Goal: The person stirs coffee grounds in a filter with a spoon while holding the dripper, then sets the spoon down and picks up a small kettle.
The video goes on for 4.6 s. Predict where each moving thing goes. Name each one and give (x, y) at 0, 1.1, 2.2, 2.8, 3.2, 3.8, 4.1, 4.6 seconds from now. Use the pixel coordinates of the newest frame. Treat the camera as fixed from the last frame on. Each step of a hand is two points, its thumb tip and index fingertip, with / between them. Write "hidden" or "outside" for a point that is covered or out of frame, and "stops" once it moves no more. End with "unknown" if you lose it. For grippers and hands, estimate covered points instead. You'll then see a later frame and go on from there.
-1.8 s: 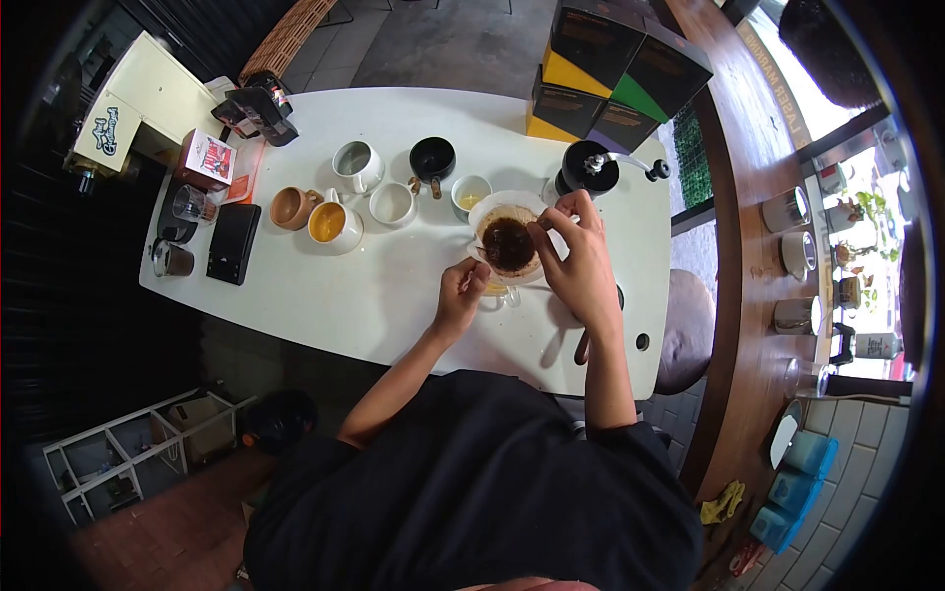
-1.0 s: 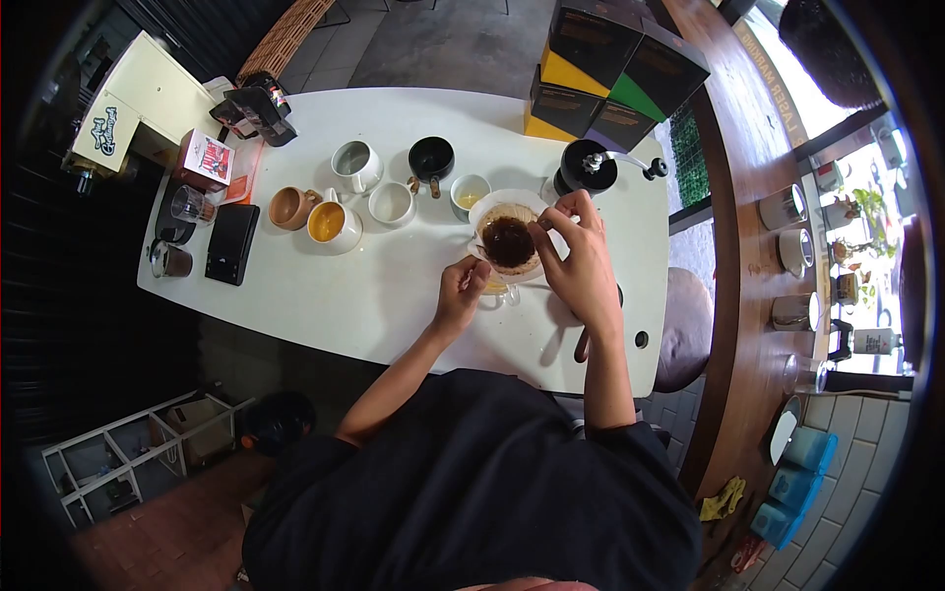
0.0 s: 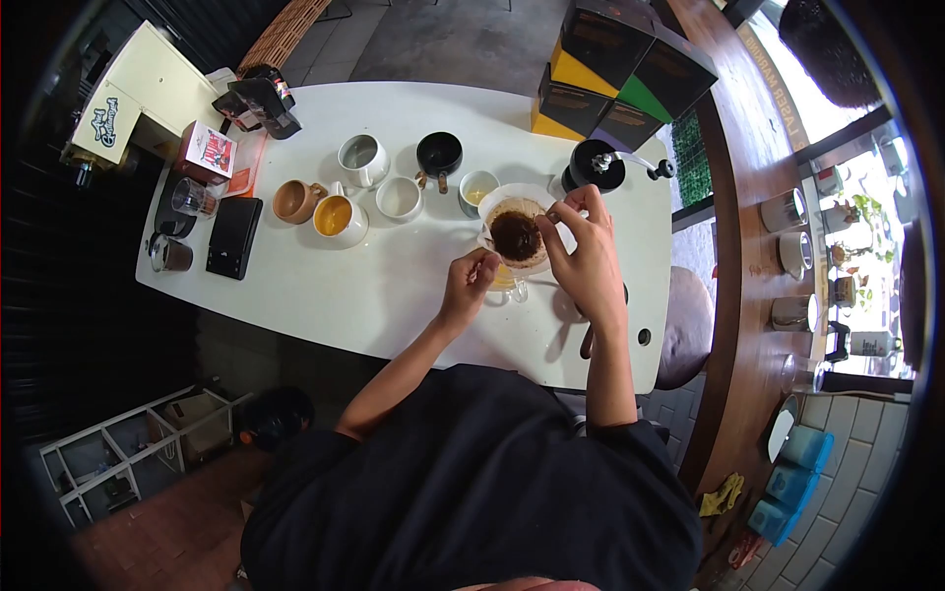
metal spoon: (534, 220) (542, 228) (555, 239) (542, 229) (543, 245) (545, 240) (554, 247) (539, 236)
right hand: (544, 226)/(550, 218) (551, 234)/(557, 226) (565, 240)/(567, 228) (549, 233)/(554, 223) (552, 246)/(558, 233) (556, 251)/(559, 239) (562, 255)/(565, 243) (548, 245)/(554, 236)

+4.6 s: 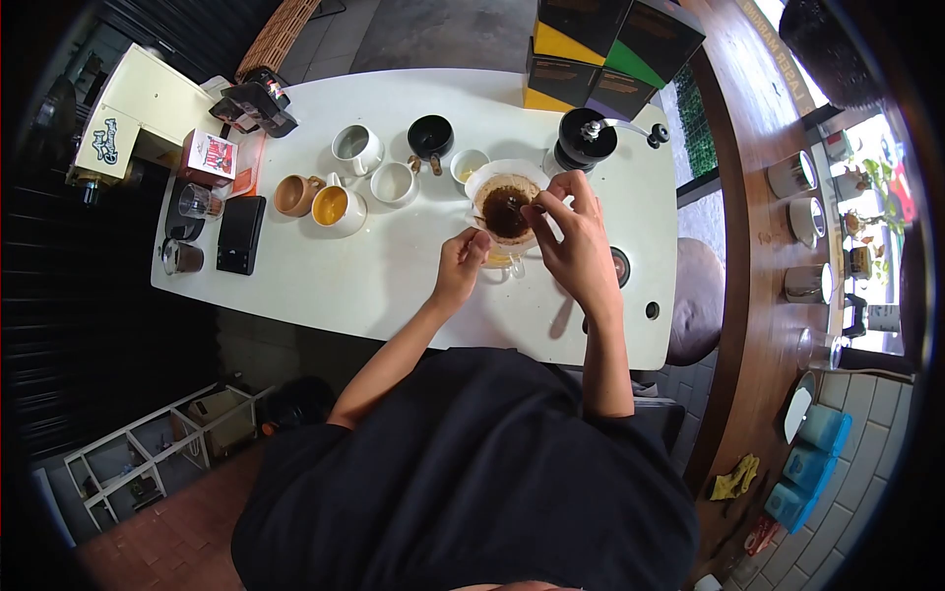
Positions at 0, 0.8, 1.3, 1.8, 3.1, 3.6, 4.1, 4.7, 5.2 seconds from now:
metal spoon: (521, 208) (524, 205) (526, 206) (526, 205) (534, 202) (549, 197) (543, 202) stops
left hand: (482, 235)/(486, 254) (483, 235)/(489, 252) (483, 235)/(487, 254) (483, 235)/(488, 253) (480, 230)/(478, 255) (474, 232)/(472, 224) (500, 264)/(473, 203) (503, 259)/(476, 214) (499, 258)/(476, 217)
right hand: (531, 217)/(537, 207) (534, 216)/(539, 207) (536, 215)/(541, 207) (535, 215)/(540, 207) (540, 201)/(549, 198) (539, 199)/(541, 185) (537, 208)/(552, 183) (540, 212)/(546, 193) (535, 216)/(547, 193)

